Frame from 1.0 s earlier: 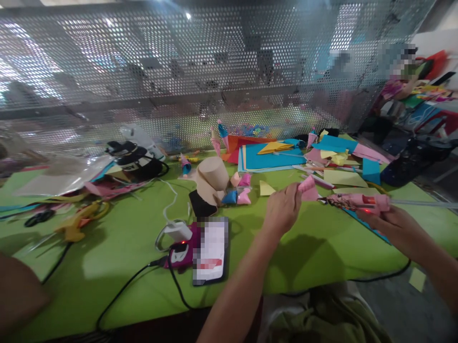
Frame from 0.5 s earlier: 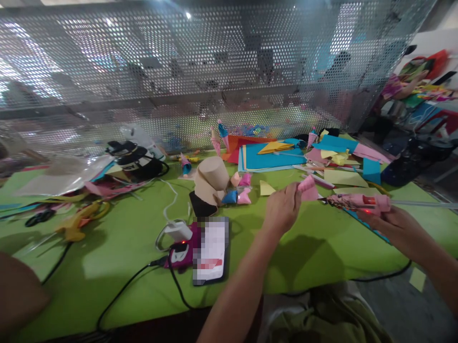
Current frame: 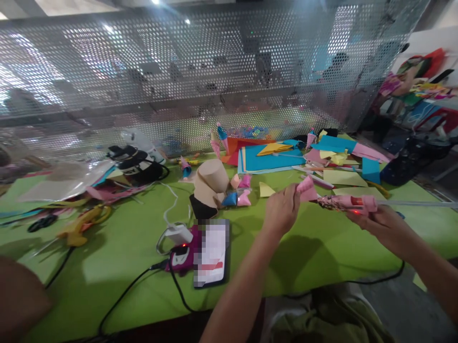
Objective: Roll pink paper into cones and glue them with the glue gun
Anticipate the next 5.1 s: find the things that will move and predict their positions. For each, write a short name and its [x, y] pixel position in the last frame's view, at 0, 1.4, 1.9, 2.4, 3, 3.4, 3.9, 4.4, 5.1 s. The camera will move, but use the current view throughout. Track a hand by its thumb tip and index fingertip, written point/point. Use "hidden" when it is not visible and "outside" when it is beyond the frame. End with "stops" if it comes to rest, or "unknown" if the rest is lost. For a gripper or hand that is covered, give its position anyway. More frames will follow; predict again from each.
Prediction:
pink glue gun: hidden outside [437, 189] [411, 184] stops

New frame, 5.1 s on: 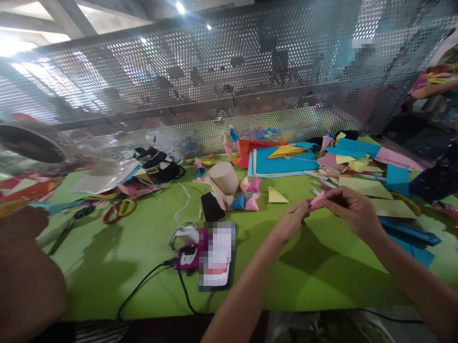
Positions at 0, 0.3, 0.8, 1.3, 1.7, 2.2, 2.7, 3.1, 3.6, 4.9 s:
left hand: [307, 203]/[315, 204] [307, 201]/[316, 207] [319, 204]/[325, 203] [320, 206]/[325, 206] [319, 207]/[321, 208] [318, 207]/[321, 199] [318, 207]/[320, 197] [317, 207]/[320, 199] [312, 205]/[318, 197] [306, 196]/[307, 193]
right hand: [322, 202]/[323, 200] [324, 200]/[325, 199] [324, 200]/[327, 199] [325, 199]/[328, 200] [325, 198]/[333, 196] [328, 198]/[325, 200] [323, 202]/[323, 202] [322, 201]/[325, 202] [332, 195]/[323, 199] [324, 203]/[320, 209]

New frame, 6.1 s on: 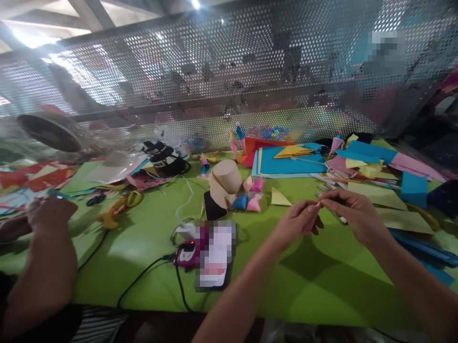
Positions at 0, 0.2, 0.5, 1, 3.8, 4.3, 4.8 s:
pink glue gun: hidden hidden hidden hidden hidden [449, 232] [387, 223]
left hand: [319, 207]/[322, 208] [322, 208]/[323, 217] [323, 208]/[324, 218] [324, 209]/[322, 218] [319, 211]/[326, 215] [320, 213]/[327, 218] [322, 214]/[329, 219]

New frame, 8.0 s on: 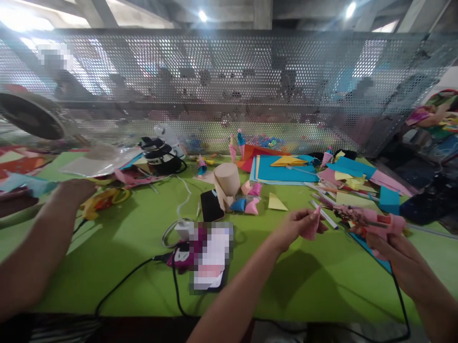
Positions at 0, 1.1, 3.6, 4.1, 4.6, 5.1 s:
pink glue gun: [370, 221] [370, 223] outside hidden hidden hidden
right hand: [365, 235]/[357, 229] [363, 237]/[358, 231] outside unknown

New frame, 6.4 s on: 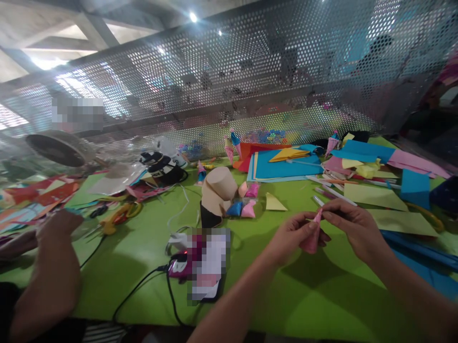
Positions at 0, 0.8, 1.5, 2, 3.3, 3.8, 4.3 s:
pink paper cone: [312, 235] [312, 236] [311, 237] [310, 238] [308, 245] stops
left hand: [318, 223]/[323, 219] [318, 222]/[322, 223] [316, 222]/[321, 223] [318, 221]/[319, 225] [318, 226]/[316, 231] stops
right hand: [323, 213]/[322, 213] [326, 214]/[325, 216] [327, 213]/[325, 216] [324, 214]/[324, 218] [321, 221]/[320, 224] stops

